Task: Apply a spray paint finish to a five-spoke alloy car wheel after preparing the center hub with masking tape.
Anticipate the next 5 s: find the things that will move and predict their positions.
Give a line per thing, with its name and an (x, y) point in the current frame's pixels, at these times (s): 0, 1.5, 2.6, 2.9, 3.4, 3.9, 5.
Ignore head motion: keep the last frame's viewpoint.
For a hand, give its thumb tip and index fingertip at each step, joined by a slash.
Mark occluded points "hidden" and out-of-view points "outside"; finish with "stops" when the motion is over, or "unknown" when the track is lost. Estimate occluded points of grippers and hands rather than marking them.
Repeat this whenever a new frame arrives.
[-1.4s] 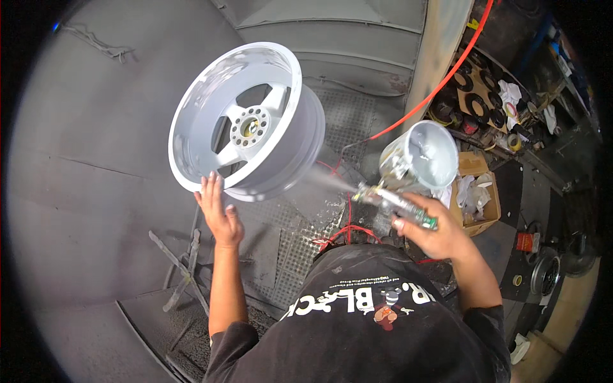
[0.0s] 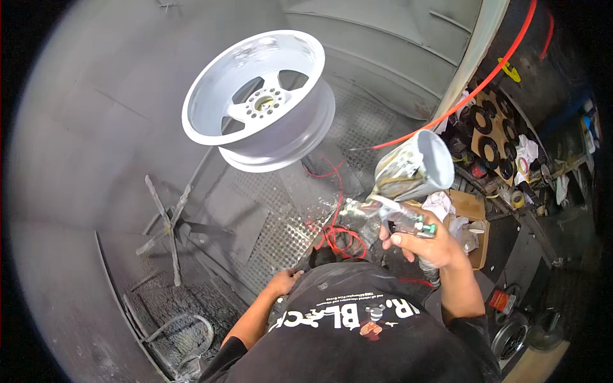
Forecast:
white five-spoke alloy wheel: (261, 101) (224, 95) (210, 91) (213, 92) (210, 90) (217, 91) (217, 92)
metal spray gun with paint cup: (402, 199) (262, 39) (271, 45) (244, 80) (243, 83) (257, 50) (263, 62)
left hand: (302, 272)/(297, 274) (206, 131)/(226, 136) (214, 150)/(233, 151) (213, 146)/(232, 148) (232, 160)/(249, 163) (252, 179)/(265, 184) (261, 196)/(272, 187)
right hand: (394, 235)/(384, 211) (251, 68)/(259, 67) (261, 75)/(267, 69) (234, 108)/(240, 100) (235, 109)/(239, 96) (248, 79)/(253, 77) (251, 89)/(254, 82)

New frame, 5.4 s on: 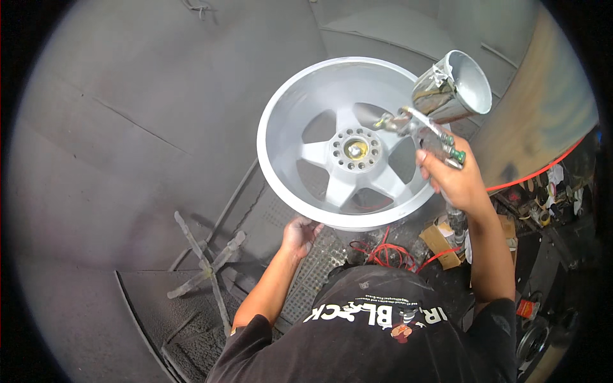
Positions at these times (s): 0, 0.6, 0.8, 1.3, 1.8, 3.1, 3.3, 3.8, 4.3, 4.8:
metal spray gun with paint cup: (433, 120) (409, 119) (420, 105) (439, 116) (360, 140) (518, 169) (507, 203) (521, 168) (432, 183) (380, 79)
left hand: (310, 220)/(315, 209) (345, 248)/(352, 232) (336, 242)/(340, 226) (308, 216)/(313, 202) (356, 244)/(360, 228) (397, 262)/(408, 254) (394, 262)/(403, 258) (368, 243)/(369, 229) (374, 244)/(380, 232) (372, 248)/(378, 232)
right hand: (423, 152)/(417, 132) (397, 152)/(388, 135) (407, 142)/(399, 129) (426, 148)/(423, 136) (363, 183)/(358, 174) (513, 219)/(510, 187) (505, 259)/(498, 221) (518, 219)/(509, 189) (438, 248)/(420, 208) (392, 130)/(381, 116)

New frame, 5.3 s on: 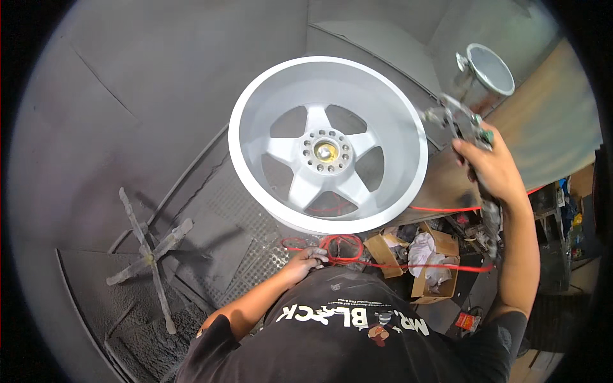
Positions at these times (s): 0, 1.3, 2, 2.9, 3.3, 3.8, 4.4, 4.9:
metal spray gun with paint cup: (469, 113) (442, 176) (437, 165) (438, 154) (433, 166) (412, 181) (469, 207) (441, 236)
left hand: (318, 262)/(326, 253) (252, 197)/(256, 183) (305, 242)/(302, 223) (317, 254)/(322, 237) (309, 251)/(313, 237) (310, 249)/(313, 236) (310, 261)/(317, 251) (355, 294)/(354, 287)
right hand: (459, 146)/(458, 135) (440, 212)/(435, 198) (432, 199)/(432, 193) (430, 184)/(431, 180) (426, 207)/(416, 189) (412, 220)/(403, 197) (451, 249)/(449, 223) (427, 257)/(425, 243)

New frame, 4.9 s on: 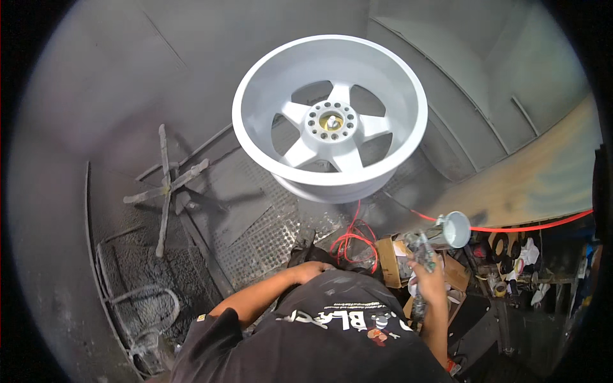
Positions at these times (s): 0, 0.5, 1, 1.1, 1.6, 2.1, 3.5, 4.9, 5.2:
metal spray gun with paint cup: (431, 244) (363, 273) (241, 314) (208, 319) (135, 325) (138, 343) (143, 348) stops
left hand: (331, 279)/(335, 273) (273, 324)/(268, 326) (289, 377)/(289, 378) outside outside outside (302, 332)/(306, 325) (347, 25)/(333, 24) (357, 30)/(337, 37)
right hand: (413, 265)/(418, 251) (365, 292)/(362, 272) (258, 323)/(260, 317) (221, 328)/(223, 322) (130, 332)/(138, 326) (142, 354)/(151, 337) (349, 318)/(355, 305) (289, 215)/(276, 219) (299, 208)/(285, 212)

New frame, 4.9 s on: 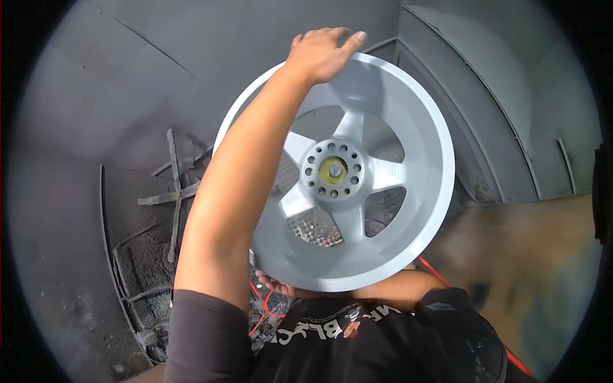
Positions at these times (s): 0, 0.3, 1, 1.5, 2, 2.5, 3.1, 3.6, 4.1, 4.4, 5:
white five-spoke alloy wheel: (333, 171) (341, 168) (309, 278) (271, 245) (335, 179) (340, 176) stops
metal spray gun with paint cup: (151, 342) (151, 342) (151, 342) (151, 342) (151, 342) (151, 342) (151, 342) (155, 347) (153, 339) (157, 338) (233, 319)
red air hose: (270, 304) (270, 304) (270, 304) (270, 304) (270, 304) (270, 304) (270, 304) (270, 304) (309, 271) (301, 287) (366, 259)
left hand: (361, 36)/(344, 28) (379, 41)/(352, 45) unknown
right hand: (284, 258)/(269, 265) (294, 252)/(279, 257) (301, 269)/(285, 270) (336, 261)/(322, 258) (385, 244)/(375, 242) (415, 234)/(408, 233) (416, 226)/(416, 225) (351, 276)/(357, 273) (398, 311)/(407, 300) (312, 299)/(317, 280) (251, 341)/(257, 314)

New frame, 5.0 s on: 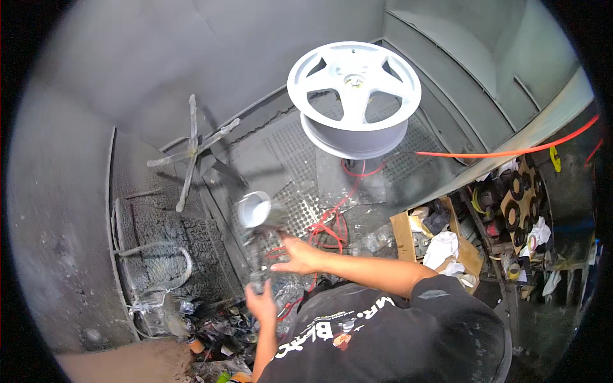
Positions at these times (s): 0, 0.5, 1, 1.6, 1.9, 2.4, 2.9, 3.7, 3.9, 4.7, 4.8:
white five-spoke alloy wheel: (354, 99) (354, 99) (354, 99) (348, 88) (350, 90) (354, 93) (350, 85) (356, 97) (358, 103) (355, 90) (355, 90)
metal spray gun with paint cup: (256, 235) (433, 167) (416, 131) (379, 54) (349, 47) (417, 62) (382, 82) (349, 54) (375, 53) (439, 162) (435, 178)
left hand: (267, 283)/(257, 283) (390, 251)/(381, 230) (356, 212)/(365, 188) (361, 111)/(363, 87) (329, 96)/(332, 76) (313, 117)/(301, 94) (361, 155)/(361, 132) (310, 84)/(295, 71) (332, 60)/(318, 52) (354, 217)/(351, 228) (346, 230)/(346, 239)
right hand: (275, 269)/(280, 239) (401, 192)/(415, 167) (404, 179)/(405, 153) (378, 92)/(385, 84) (354, 88)/(359, 83) (416, 108)/(422, 91) (394, 146)/(391, 134) (359, 112)/(357, 98) (377, 119)/(380, 106) (415, 212)/(421, 194) (408, 223)/(412, 205)

